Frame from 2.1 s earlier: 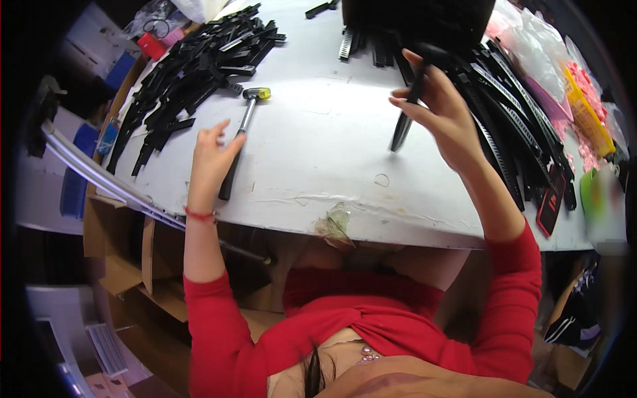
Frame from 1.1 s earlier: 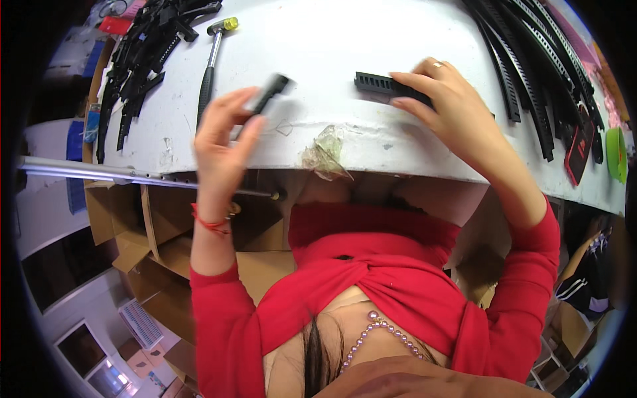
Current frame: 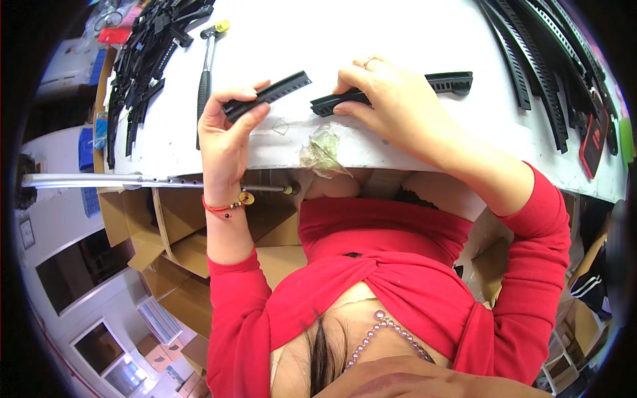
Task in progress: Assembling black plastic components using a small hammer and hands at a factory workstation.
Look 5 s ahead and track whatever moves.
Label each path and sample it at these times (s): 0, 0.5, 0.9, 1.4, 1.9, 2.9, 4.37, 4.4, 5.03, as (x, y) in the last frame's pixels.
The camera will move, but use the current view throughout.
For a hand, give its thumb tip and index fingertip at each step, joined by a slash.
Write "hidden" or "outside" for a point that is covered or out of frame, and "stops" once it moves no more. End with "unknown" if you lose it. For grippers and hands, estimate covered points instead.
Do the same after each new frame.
small hammer with yellow tip and black grip: (205, 80) (205, 80) (205, 80) (205, 80) (205, 80) (179, 98) (204, 87) stops
long black slotted plastic strip: (392, 90) (393, 91) (394, 91) (388, 93) (374, 82) (371, 64) hidden hidden hidden
short black plastic end piece: (268, 96) (283, 106) (273, 111) (277, 113) (266, 97) (266, 72) hidden hidden hidden
long black slotted plastic strip: hidden hidden hidden hidden hidden hidden (381, 60) (382, 60) (397, 12)
left hand: (262, 110)/(245, 87) (287, 116)/(284, 86) (271, 122)/(273, 96) (277, 119)/(288, 95) (211, 98)/(193, 90) (195, 132)/(181, 107) (180, 55)/(180, 36) (180, 51)/(182, 32) (253, 93)/(242, 68)
right hand: (344, 106)/(350, 89) (343, 105)/(349, 88) (343, 104)/(346, 87) (339, 103)/(340, 89) (302, 94)/(307, 81) (303, 64)/(310, 47) (385, 63)/(385, 49) (386, 65)/(386, 51) (394, 22)/(365, 31)

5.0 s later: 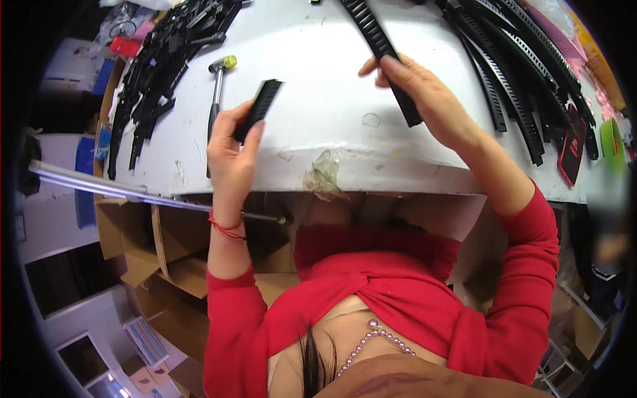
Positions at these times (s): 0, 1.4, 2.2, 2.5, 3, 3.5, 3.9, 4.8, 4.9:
small hammer with yellow tip and black grip: (214, 111) (214, 111) (214, 111) (214, 111) (214, 111) (209, 159) (218, 167) (206, 110) (204, 112)
long black slotted plastic strip: (386, 56) (370, 123) (367, 123) (366, 122) (359, 119) (361, 117) (351, 117) (525, 17) hidden
short black plastic end piece: (258, 109) (268, 140) (272, 140) (264, 136) (262, 138) (263, 124) (256, 130) hidden hidden
left hand: (259, 123)/(251, 100) (264, 148)/(263, 133) (265, 146)/(267, 132) (261, 141)/(267, 126) (230, 126)/(219, 109) (210, 209)/(200, 178) (214, 210)/(203, 178) (211, 137)/(199, 125) (209, 138)/(197, 128)
right hand: (383, 65)/(359, 72) (321, 141)/(325, 128) (316, 134)/(314, 120) (310, 132)/(311, 120) (294, 136)/(301, 119) (292, 127)/(300, 111) (287, 127)/(292, 110) (504, 3)/outside (502, 10)/(522, 5)

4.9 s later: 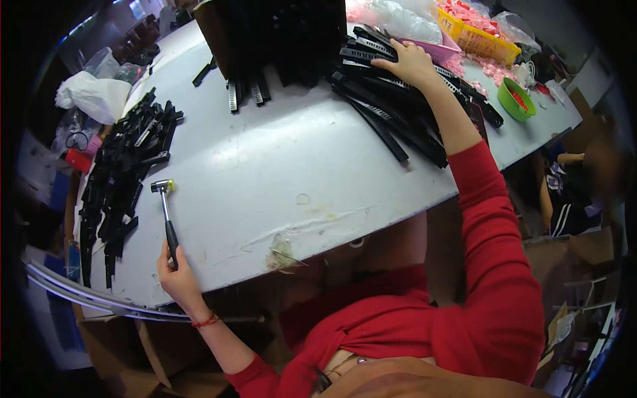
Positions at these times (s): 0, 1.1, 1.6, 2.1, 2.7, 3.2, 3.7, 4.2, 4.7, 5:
bundle of long black slotted strips: hidden (285, 171) (307, 169) (283, 167) (283, 167) (280, 153) (272, 158) stops
left hand: (178, 247)/(165, 239) (274, 139)/(277, 145) (297, 138)/(298, 138) (279, 141)/(281, 146) (287, 141)/(284, 143) (260, 123)/(276, 125) (261, 127)/(257, 131) (263, 128)/(263, 132) (257, 124)/(268, 126) (238, 120)/(266, 119)
right hand: (379, 58)/(395, 42) (369, 118)/(389, 103) (306, 167)/(306, 153) (394, 113)/(393, 95) (403, 104)/(400, 86) (292, 155)/(289, 128) (377, 94)/(381, 65) (383, 90)/(391, 67) (263, 101)/(280, 77) (248, 138)/(252, 127)

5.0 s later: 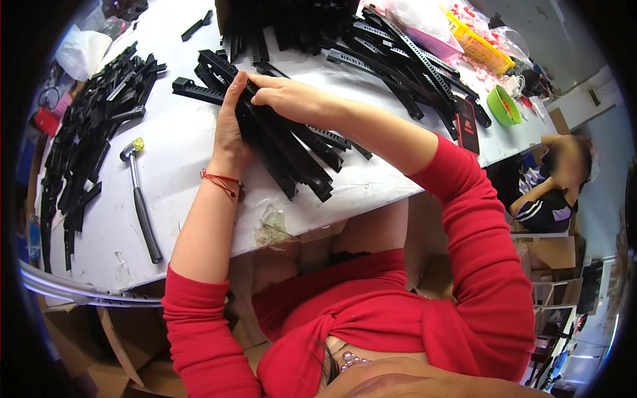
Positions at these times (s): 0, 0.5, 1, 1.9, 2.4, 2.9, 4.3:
bundle of long black slotted strips: (269, 125) (262, 124) (261, 126) (261, 121) (256, 139) (259, 145) (264, 141)
left hand: (237, 74)/(265, 79) (239, 80)/(251, 88) (240, 79)/(256, 86) (239, 82)/(251, 91) (253, 98)/(196, 94) (263, 101)/(205, 83) (238, 87)/(201, 84)
right hand: (248, 94)/(248, 85) (353, 70)/(357, 59) (317, 57)/(318, 43) (314, 48)/(317, 47) (278, 113)/(265, 115) (404, 117)/(412, 92) (335, 98)/(354, 70)

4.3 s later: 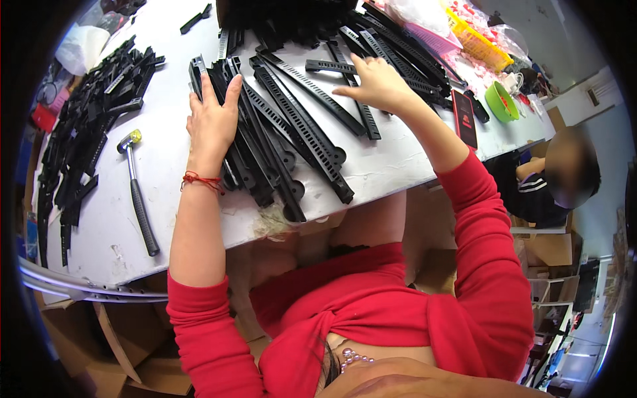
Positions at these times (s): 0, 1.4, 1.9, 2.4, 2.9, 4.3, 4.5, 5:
bundle of long black slotted strips: (261, 134) hidden hidden (279, 131) (285, 134) (284, 130) (289, 128) (289, 139)
right hand: (331, 91)/(350, 64) (375, 90)/(396, 73) (342, 120)/(343, 87) (385, 86)/(391, 74) (351, 83)/(355, 69) (362, 81)/(364, 79) (327, 103)/(334, 108) (285, 101)/(283, 121)

